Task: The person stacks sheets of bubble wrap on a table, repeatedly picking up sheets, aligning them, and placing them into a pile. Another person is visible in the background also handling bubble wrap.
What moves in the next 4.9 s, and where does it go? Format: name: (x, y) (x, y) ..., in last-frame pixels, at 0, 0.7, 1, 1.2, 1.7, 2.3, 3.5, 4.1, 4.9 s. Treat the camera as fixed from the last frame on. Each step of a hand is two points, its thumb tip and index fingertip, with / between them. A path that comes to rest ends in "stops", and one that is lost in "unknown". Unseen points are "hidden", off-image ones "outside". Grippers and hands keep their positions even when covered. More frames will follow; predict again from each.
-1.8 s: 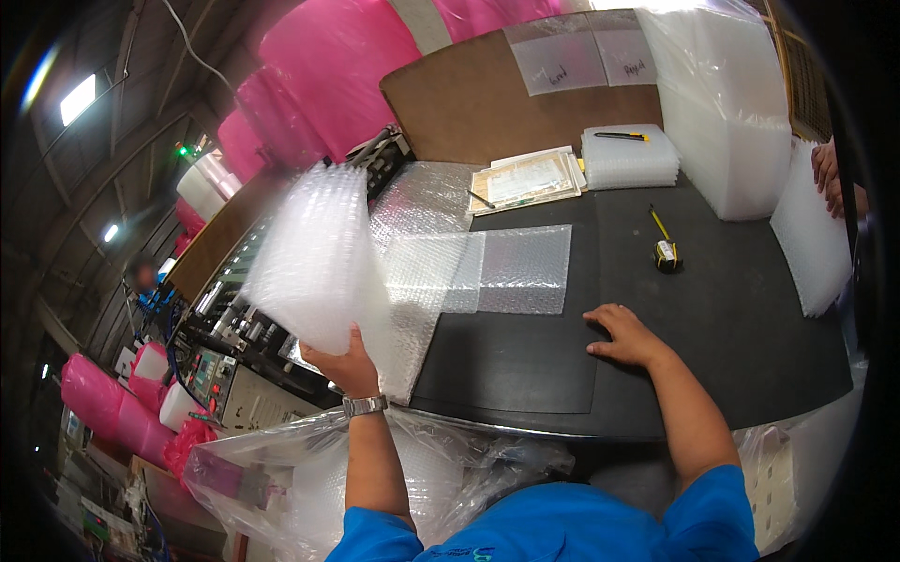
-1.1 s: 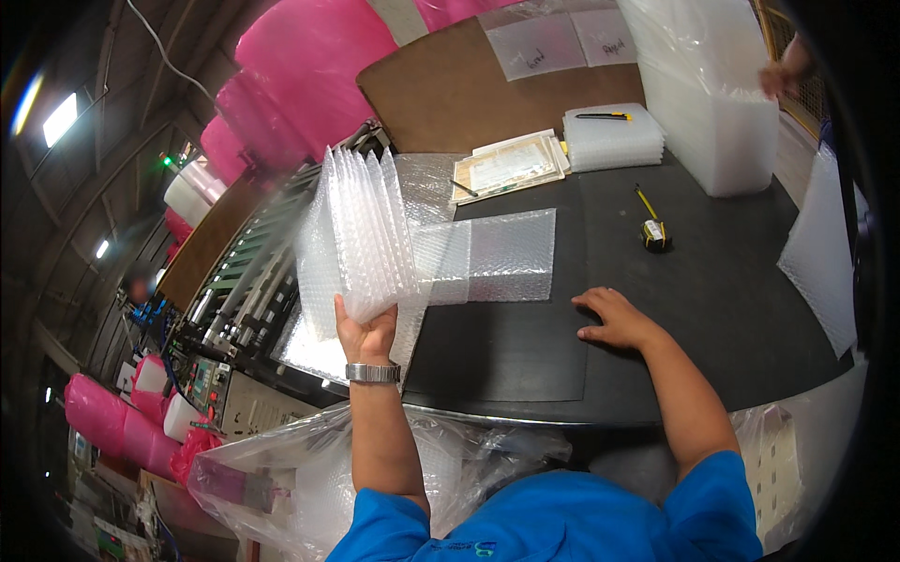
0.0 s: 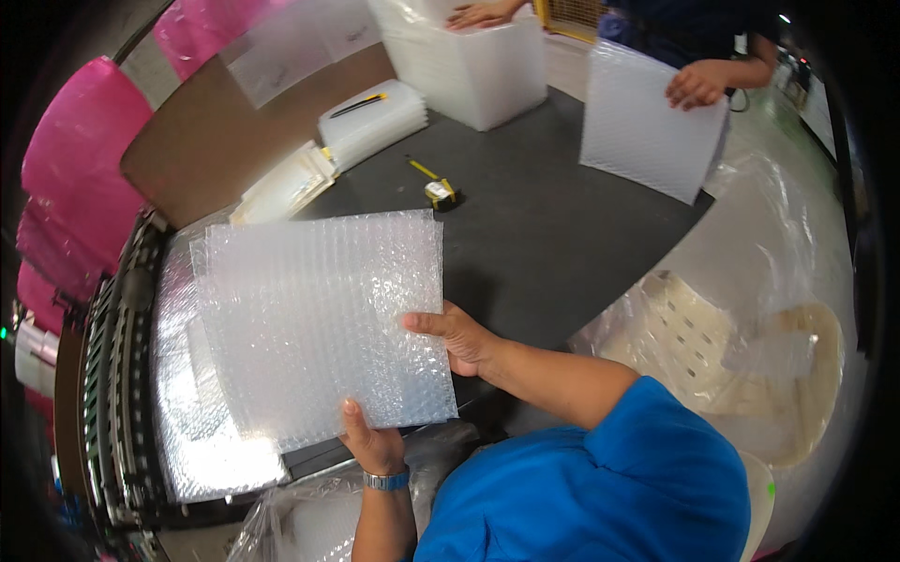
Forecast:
stack of bubble wrap sheets: (326, 323) (563, 163) (559, 161) stops
stack of bubble wrap sheets: (274, 316) (274, 316) (274, 316) (274, 316) (270, 323) (256, 334) (233, 286) (258, 275) (302, 192)
left hand: (344, 404)/(350, 375) (424, 378)/(400, 353) (321, 354)/(303, 340) (255, 326)/(247, 317) (249, 324)/(240, 319) (224, 341)/(196, 342) (220, 337)/(201, 328) (246, 319)/(232, 314) (254, 317)/(245, 309)
right hand: (409, 320)/(391, 299) (595, 180)/(592, 182) (607, 179)/(624, 169) (471, 277)/(465, 236) (322, 257)/(338, 222) (329, 245)/(328, 246) (313, 262)/(303, 217) (317, 260)/(319, 226) (362, 195)/(354, 195)

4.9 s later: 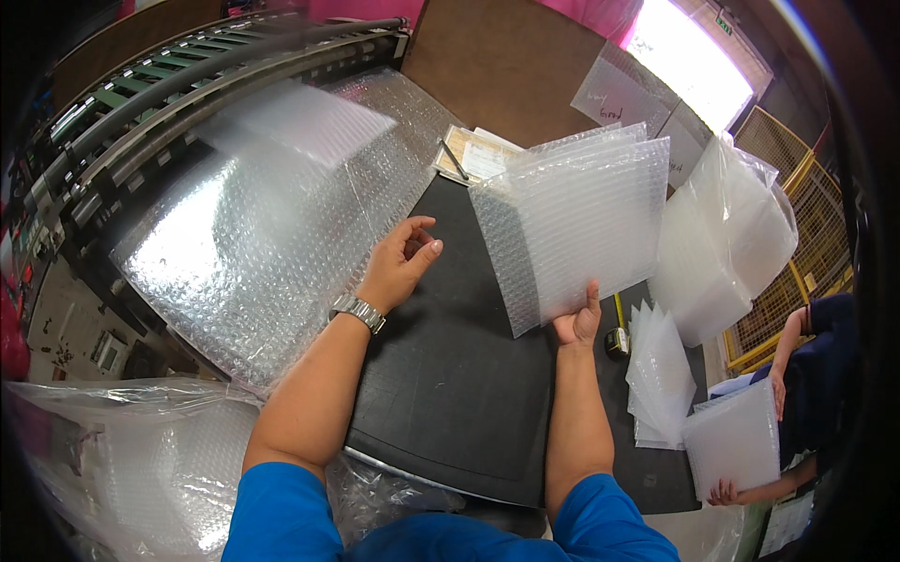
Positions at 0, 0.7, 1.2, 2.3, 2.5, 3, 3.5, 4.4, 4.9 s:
stack of bubble wrap sheets: (577, 225) (537, 227) (471, 262) (785, 453) (645, 434) (584, 351) (523, 256) (366, 163) (361, 165)
bubble wrap sheet: (302, 124) (382, 222) (390, 212) hidden hidden hidden hidden hidden hidden
left hand: (439, 246)/(430, 223) (395, 261)/(383, 241) (401, 234)/(359, 215) (435, 337)/(394, 188) (479, 405)/(463, 302) (484, 382)/(457, 313) (439, 349)/(381, 304) (333, 305)/(252, 274) (330, 304)/(248, 273)
right hand: (595, 281)/(579, 265) (570, 273)/(549, 264) (524, 282)/(514, 278) (695, 384)/(711, 313) (640, 414)/(648, 315) (743, 371)/(764, 303) (603, 353)/(598, 319) (542, 372)/(547, 342) (539, 373)/(544, 343)

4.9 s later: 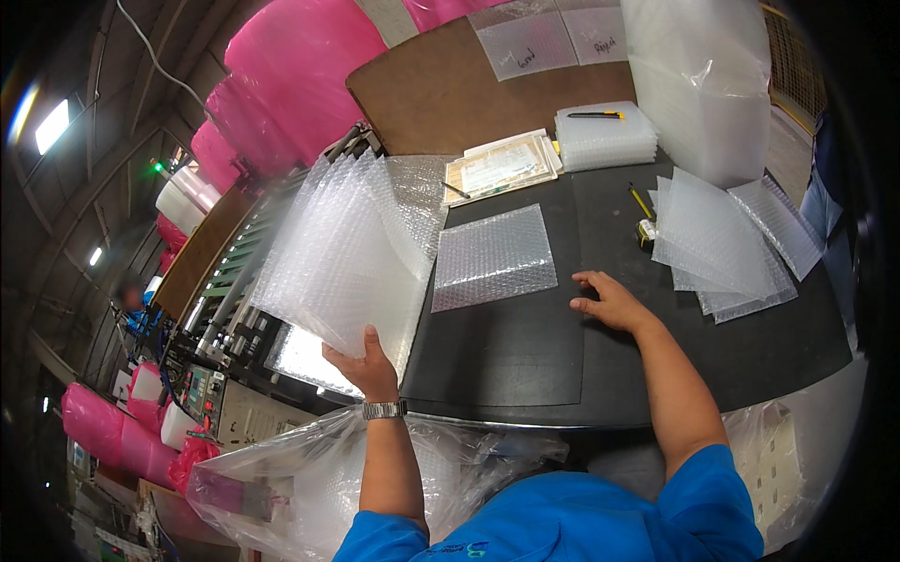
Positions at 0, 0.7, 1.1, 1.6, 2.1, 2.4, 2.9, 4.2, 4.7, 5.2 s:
stack of bubble wrap sheets: (342, 256) (355, 268) (365, 266) (497, 292) (649, 288) (738, 231) (744, 260) (700, 245) stops
bubble wrap sheet: hidden hidden hidden hidden (510, 338) (449, 366) (401, 485) (405, 437) (405, 437) hidden
large clear plastic bag: (316, 485) (316, 485) (316, 485) (316, 485) (316, 485) (316, 485) (316, 485) (359, 492) (373, 467) (334, 465)
left hand: (369, 326)/(327, 331) (346, 333)/(363, 317) (350, 331)/(368, 315) (448, 369)/(456, 351) (460, 384)/(483, 366) (412, 424)/(419, 398) (373, 523)/(375, 516) (503, 510)/(511, 493) (444, 512)/(465, 507) (504, 289)/(501, 281)

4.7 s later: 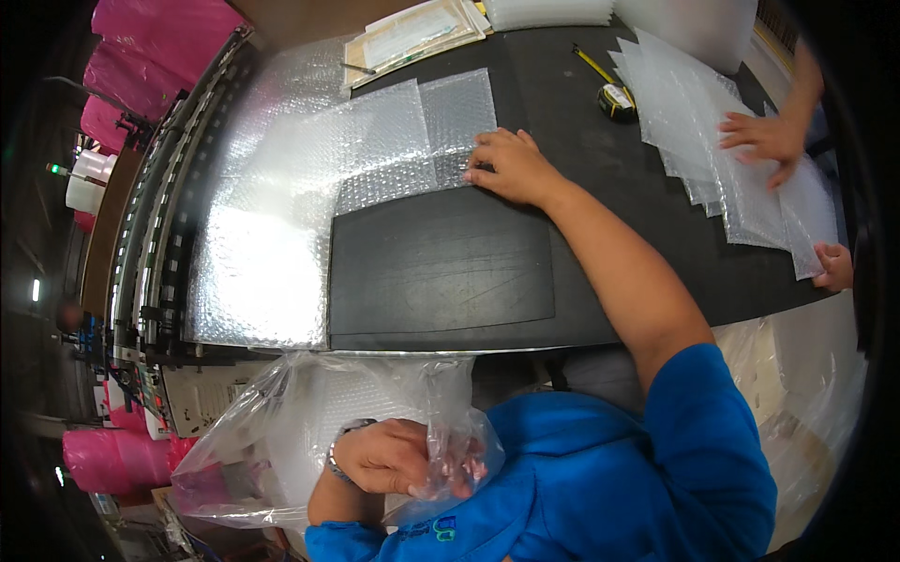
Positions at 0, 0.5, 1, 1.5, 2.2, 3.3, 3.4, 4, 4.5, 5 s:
large clear plastic bag: (323, 429) (288, 425) stops
left hand: (412, 508)/(435, 493) (430, 176)/(425, 165) (377, 179)/(351, 165) (373, 159)/(372, 155) (371, 158)/(373, 165) (376, 157)/(378, 163) stops
right hand: (473, 181)/(472, 163) (481, 163)/(487, 122) (486, 150)/(479, 110) (487, 122)/(490, 108) (485, 123)/(484, 112) stops

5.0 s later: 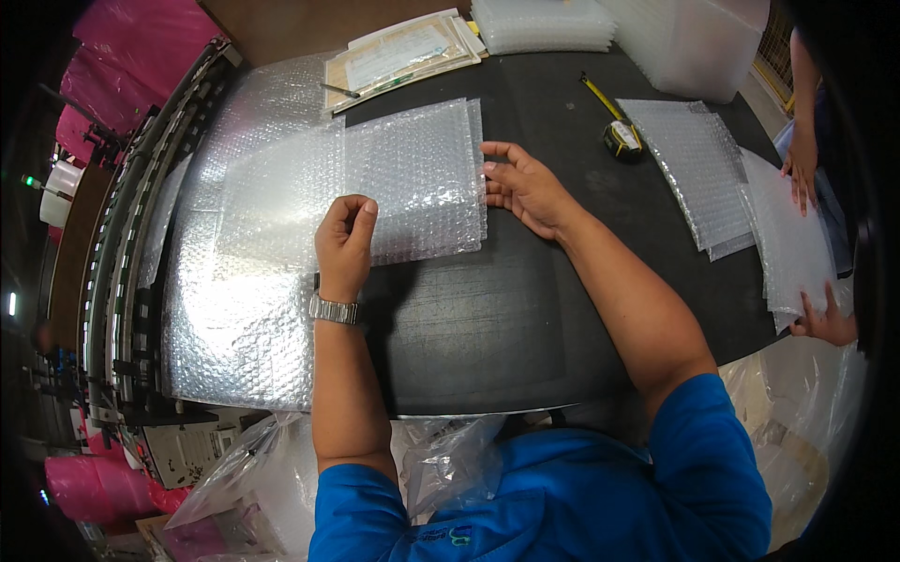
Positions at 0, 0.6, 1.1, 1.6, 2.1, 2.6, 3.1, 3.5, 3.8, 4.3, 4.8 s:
stack of bubble wrap sheets: (387, 185) (383, 189) (379, 192) (378, 191) (378, 192) (378, 192) (377, 193) (368, 196) (363, 200) (386, 201) (432, 172)

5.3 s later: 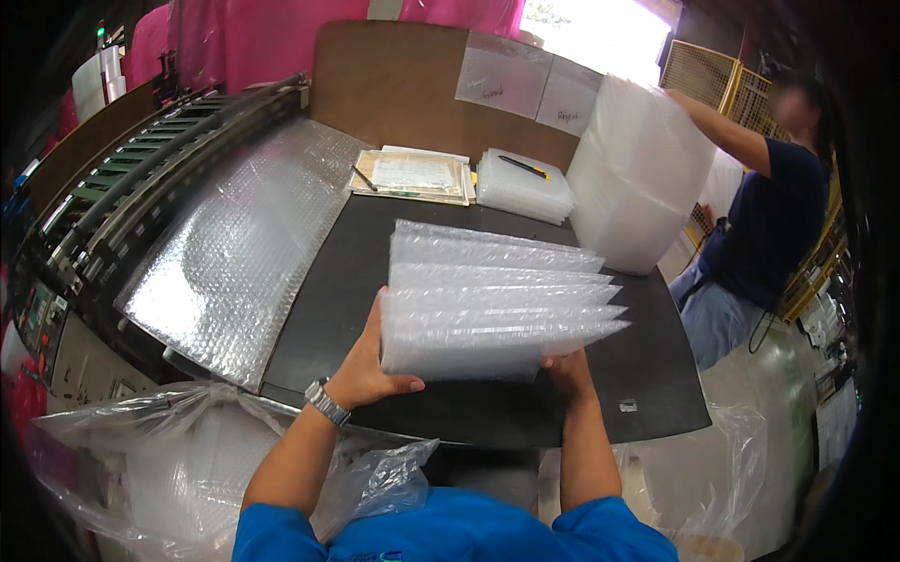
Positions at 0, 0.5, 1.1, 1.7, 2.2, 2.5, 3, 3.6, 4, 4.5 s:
stack of bubble wrap sheets: (485, 309) (479, 283) (463, 304) (347, 199) (220, 168) (204, 170) (197, 168) (235, 195) (244, 166) (267, 158)
left hand: (419, 387)/(382, 292) (416, 350)/(319, 256) (411, 355)/(378, 293) (331, 290)/(291, 271) (233, 257)/(183, 253) (214, 263)/(167, 255) (206, 263)/(162, 251) (208, 236)/(225, 228) (212, 229)/(243, 211) (231, 216)/(263, 199)
right hand: (541, 360)/(552, 317) (560, 328)/(568, 269) (570, 325)/(593, 205) (502, 320)/(518, 275) (474, 358)/(480, 320) stops

